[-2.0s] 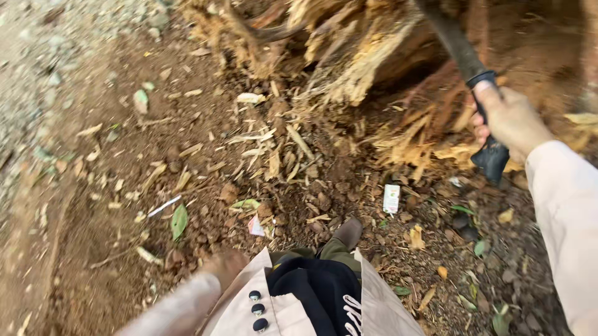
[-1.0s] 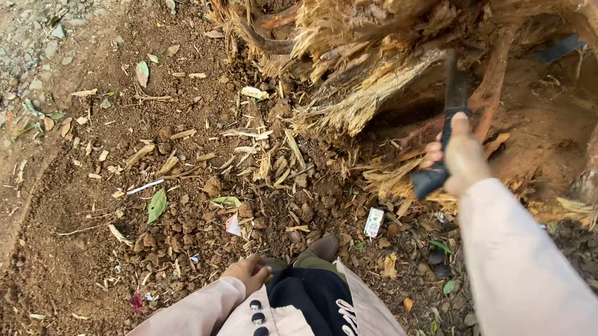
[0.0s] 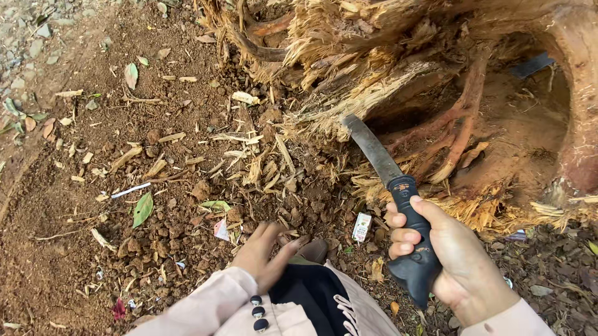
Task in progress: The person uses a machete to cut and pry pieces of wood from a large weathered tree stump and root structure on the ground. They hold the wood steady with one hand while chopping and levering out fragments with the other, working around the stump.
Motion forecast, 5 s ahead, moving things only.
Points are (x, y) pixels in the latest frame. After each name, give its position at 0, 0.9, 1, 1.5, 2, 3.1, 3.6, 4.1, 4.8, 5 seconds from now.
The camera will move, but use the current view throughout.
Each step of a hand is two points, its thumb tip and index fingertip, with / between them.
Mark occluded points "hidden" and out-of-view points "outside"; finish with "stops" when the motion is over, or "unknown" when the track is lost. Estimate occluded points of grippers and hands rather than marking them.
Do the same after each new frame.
black-handled machete: (397, 184) (406, 144) (402, 151) (360, 133) (372, 130) (400, 142) (415, 130) (411, 202) (494, 158) (492, 164)
left hand: (297, 251)/(289, 234) (371, 241)/(368, 188) (347, 236)/(344, 195) (300, 215)/(300, 194) (236, 169)/(243, 157) (352, 28)/outside (388, 8)/outside (391, 23)/(382, 6) (394, 30)/(384, 8) (396, 24)/(383, 8)
right hand: (408, 195)/(389, 204) (402, 155)/(391, 173) (401, 162)/(391, 179) (369, 137)/(355, 156) (381, 135)/(364, 150) (409, 144)/(387, 163) (422, 136)/(405, 143) (429, 150)/(420, 158) (503, 156)/(477, 166) (497, 158)/(483, 167)

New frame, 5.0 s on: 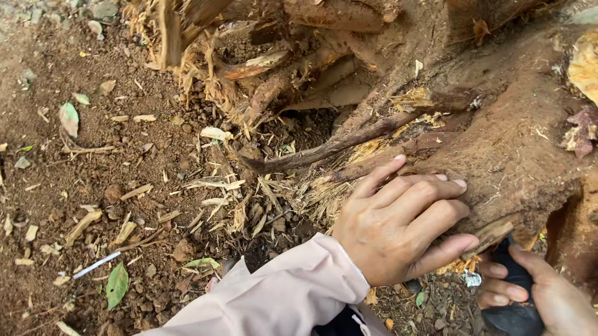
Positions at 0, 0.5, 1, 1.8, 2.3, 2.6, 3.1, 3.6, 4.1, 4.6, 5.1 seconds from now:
black-handled machete: (503, 254) (436, 269) (452, 276) (438, 252) (449, 240) (456, 223) (440, 234) (439, 219) (414, 230) (431, 248) (503, 244)
left hand: (473, 240)/(454, 215) (472, 241)/(445, 218) (467, 247)/(443, 224) (455, 236)/(435, 215) (453, 226)/(434, 210) (447, 222)/(431, 206) (448, 222)/(433, 208) (452, 216)/(437, 198) (461, 219)/(442, 198) (458, 223)/(437, 206) (469, 234)/(441, 215)
right hand: (507, 248)/(494, 255) (465, 237)/(453, 241) (474, 234)/(461, 240) (442, 235)/(430, 249) (447, 218)/(438, 234) (469, 219)/(453, 228) (449, 233)/(430, 245) (451, 232)/(436, 240) (416, 231)/(407, 254) (432, 227)/(427, 251) (499, 229)/(482, 229)

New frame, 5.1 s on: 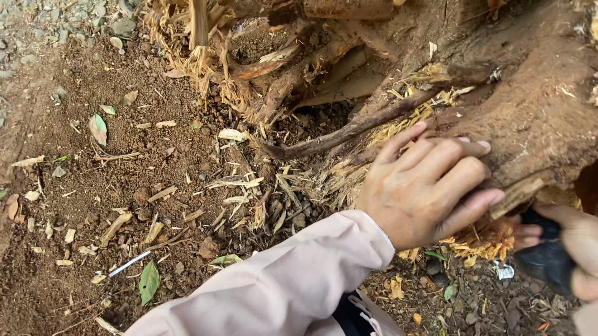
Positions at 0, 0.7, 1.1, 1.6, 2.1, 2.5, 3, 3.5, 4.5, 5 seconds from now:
black-handled machete: (534, 221) (492, 235) (569, 210) (513, 244) (529, 211) (509, 225) (453, 204) (490, 207) (486, 198) (474, 220)
left hand: (498, 197)/(468, 181) (494, 197)/(461, 185) (493, 200)/(465, 187) (496, 193)/(463, 181) (494, 187)/(464, 176) (491, 188)/(464, 176) (477, 178)/(463, 164) (483, 176)/(462, 164) (488, 177)/(466, 164) (488, 186)/(456, 176)
right hand: (529, 207)/(510, 208) (489, 213)/(484, 211) (537, 213)/(529, 208) (509, 225)/(507, 216) (528, 218)/(524, 213) (505, 211)/(506, 205) (465, 210)/(453, 213) (498, 197)/(500, 190) (495, 203)/(493, 210) (477, 211)/(472, 223)

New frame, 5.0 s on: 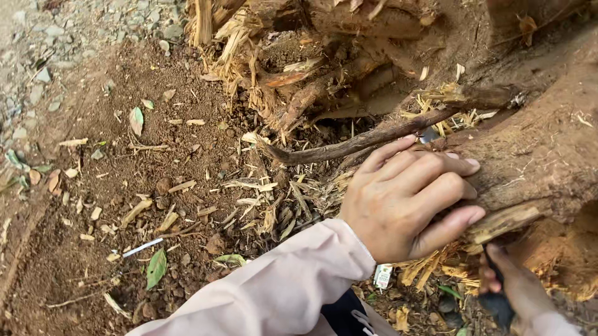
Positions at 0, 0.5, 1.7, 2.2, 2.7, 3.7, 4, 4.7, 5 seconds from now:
black-handled machete: (490, 257) (469, 232) (479, 213) (433, 258) (366, 286) (467, 251) (462, 273) (386, 242) (496, 267)
left hand: (481, 214)/(449, 200) (474, 204)/(451, 190) (432, 145)/(412, 150) (446, 141)/(417, 149) (439, 140)/(412, 146) (439, 149)/(410, 147) (427, 131)/(405, 133) (434, 130)/(407, 136) (441, 144)/(415, 148)
right hand: (494, 247)/(487, 260) (454, 236)/(481, 238) (464, 223)/(456, 241) (435, 287)/(423, 304) (367, 332)/(374, 316) (453, 278)/(447, 287) (450, 291)/(432, 294) (391, 250)/(371, 259) (472, 281)/(443, 275)

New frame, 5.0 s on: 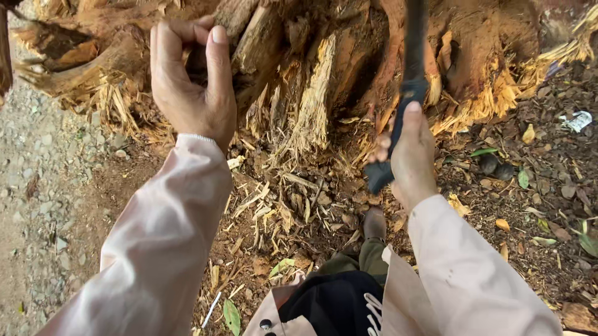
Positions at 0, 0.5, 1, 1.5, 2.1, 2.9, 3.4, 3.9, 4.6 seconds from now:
black-handled machete: (413, 89) (344, 158) (383, 160) (350, 180) (382, 127) (368, 174) (391, 187) (369, 190) (340, 148)
left hand: (215, 30)/(207, 50) (213, 33)/(206, 47) (216, 24)/(206, 43) (218, 35)/(211, 52) (221, 29)/(212, 45) (229, 27)/(212, 43) (231, 23)/(215, 37) (229, 28)/(215, 39) (232, 27)/(219, 44)
right hand: (405, 116)/(387, 133) (351, 173)/(357, 192) (402, 169)/(396, 192) (360, 201)/(372, 194) (397, 133)/(386, 120) (383, 183)/(382, 193) (396, 186)/(390, 196) (382, 207)/(379, 201) (352, 156)/(349, 161)

